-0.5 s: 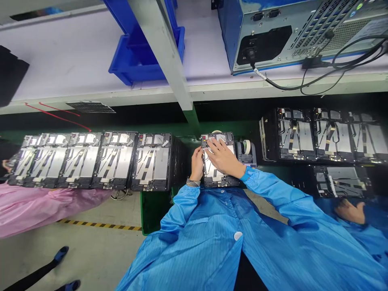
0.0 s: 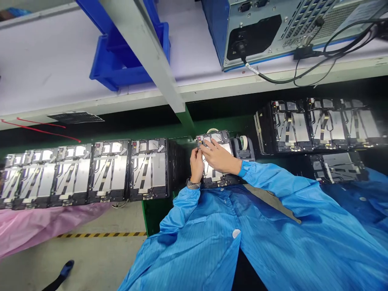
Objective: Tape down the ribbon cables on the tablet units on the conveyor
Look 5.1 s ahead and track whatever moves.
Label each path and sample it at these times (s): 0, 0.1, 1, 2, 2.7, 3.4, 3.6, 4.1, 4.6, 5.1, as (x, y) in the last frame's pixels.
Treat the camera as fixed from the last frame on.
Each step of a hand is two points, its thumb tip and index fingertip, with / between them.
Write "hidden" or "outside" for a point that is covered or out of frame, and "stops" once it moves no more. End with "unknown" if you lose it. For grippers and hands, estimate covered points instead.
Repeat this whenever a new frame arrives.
small pale tape strip: hidden hidden hidden hidden (243, 171) (250, 180) (254, 164) (230, 123) (231, 132) (223, 135)
small pale tape strip: hidden hidden hidden hidden (248, 171) (260, 177) (271, 155) (229, 110) (234, 110) (220, 118)
left hand: (200, 149)/(203, 147) (200, 149)/(203, 148) (202, 150)/(199, 143) (193, 151)/(198, 152) (190, 148)/(193, 148) (232, 139)/(225, 125) (227, 140)/(223, 128) (225, 139)/(221, 131) stops
right hand: (208, 159)/(199, 152) (207, 158)/(198, 152) (246, 169)/(246, 172) unknown

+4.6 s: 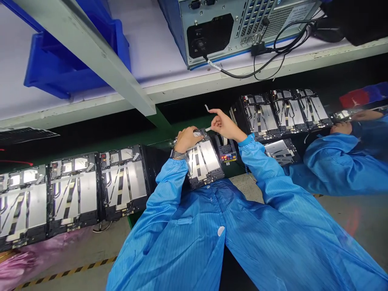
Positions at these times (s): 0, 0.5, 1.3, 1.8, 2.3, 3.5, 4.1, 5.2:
small pale tape strip: (208, 129) (201, 134) (200, 135) (202, 137) (202, 134) hidden hidden hidden
small pale tape strip: (207, 107) (195, 118) (195, 116) (207, 111) (212, 115) (173, 134) (173, 134) (182, 145)
left hand: (203, 137)/(199, 129) (202, 137)/(198, 130) (204, 137)/(198, 130) (202, 137)/(198, 131) (205, 138)/(199, 130) (181, 148)/(177, 144) (182, 146)/(177, 144) (182, 146)/(180, 142)
right hand: (209, 129)/(207, 112) (205, 136)/(196, 122) (204, 139)/(197, 120) (203, 134)/(207, 114) (205, 132)/(211, 118) (185, 141)/(176, 135) (186, 142)/(176, 136) (190, 147)/(183, 147)

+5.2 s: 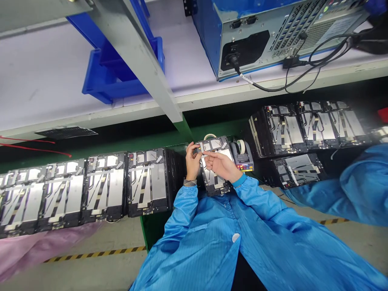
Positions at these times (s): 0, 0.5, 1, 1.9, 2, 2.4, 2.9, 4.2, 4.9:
left hand: (201, 152)/(200, 147) (201, 152)/(201, 148) (200, 151)/(201, 148) (201, 151)/(202, 149) (201, 152)/(202, 149) (202, 150)/(202, 149) (206, 149)/(202, 146) (202, 148)/(198, 145) (206, 165)/(199, 159)
right hand: (210, 154)/(204, 153) (212, 150)/(205, 152) (212, 150)/(204, 152) (209, 158)/(203, 152) (209, 158)/(201, 153) (212, 157)/(204, 155) (235, 153)/(233, 148) (232, 169)/(231, 158) (234, 172)/(233, 161)

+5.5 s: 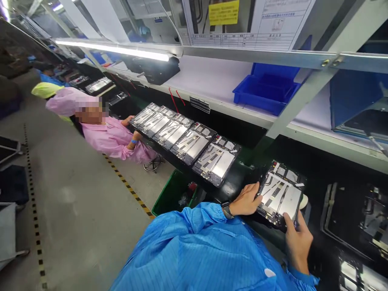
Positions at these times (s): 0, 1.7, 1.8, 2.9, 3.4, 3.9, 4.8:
open tablet unit with ribbon cables: (279, 195) (214, 155) stops
small pale tape strip: hidden hidden hidden (281, 223) (279, 224) (281, 234) (302, 175)
small pale tape strip: hidden hidden hidden hidden (284, 229) (289, 241) (304, 164)
left hand: (262, 197)/(260, 181) (200, 155)/(200, 144) (200, 155)/(200, 144) (256, 172)/(255, 170) (259, 169)/(259, 166) (283, 183)/(283, 174) (285, 181)/(284, 173)

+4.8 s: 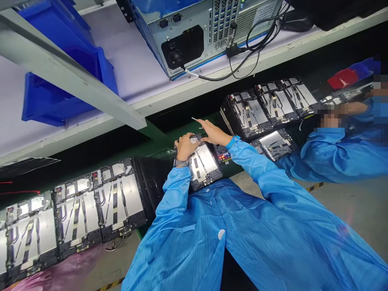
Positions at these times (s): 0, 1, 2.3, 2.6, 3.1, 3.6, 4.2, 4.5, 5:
small pale tape strip: (201, 128) (196, 136) (196, 139) (196, 138) (199, 139) (199, 140) hidden hidden hidden
small pale tape strip: (194, 119) (192, 127) (192, 123) (192, 120) (202, 125) (202, 123) (167, 141) (166, 144) (169, 144)
left hand: (199, 142)/(194, 135) (198, 142)/(194, 136) (199, 143)/(194, 136) (199, 143)/(194, 136) (201, 143)/(194, 137) (179, 143)/(177, 139) (180, 154)/(176, 151) stops
right hand: (202, 140)/(195, 121) (202, 141)/(194, 129) (199, 144)/(193, 127) (201, 144)/(195, 123) (201, 140)/(203, 126) (200, 143)/(202, 125) (181, 148)/(170, 141) (182, 150)/(169, 145) (181, 148)/(172, 145)

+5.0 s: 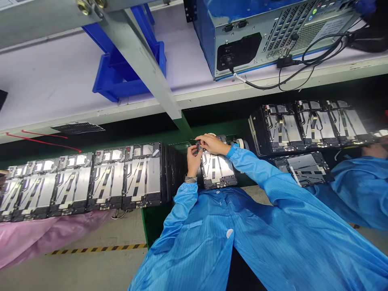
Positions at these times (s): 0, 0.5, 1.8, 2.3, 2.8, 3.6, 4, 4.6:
small pale tape strip: (193, 139) (197, 136) (202, 146) stops
right hand: (203, 145)/(195, 140) (206, 146)/(199, 138) (210, 152)/(204, 149) stops

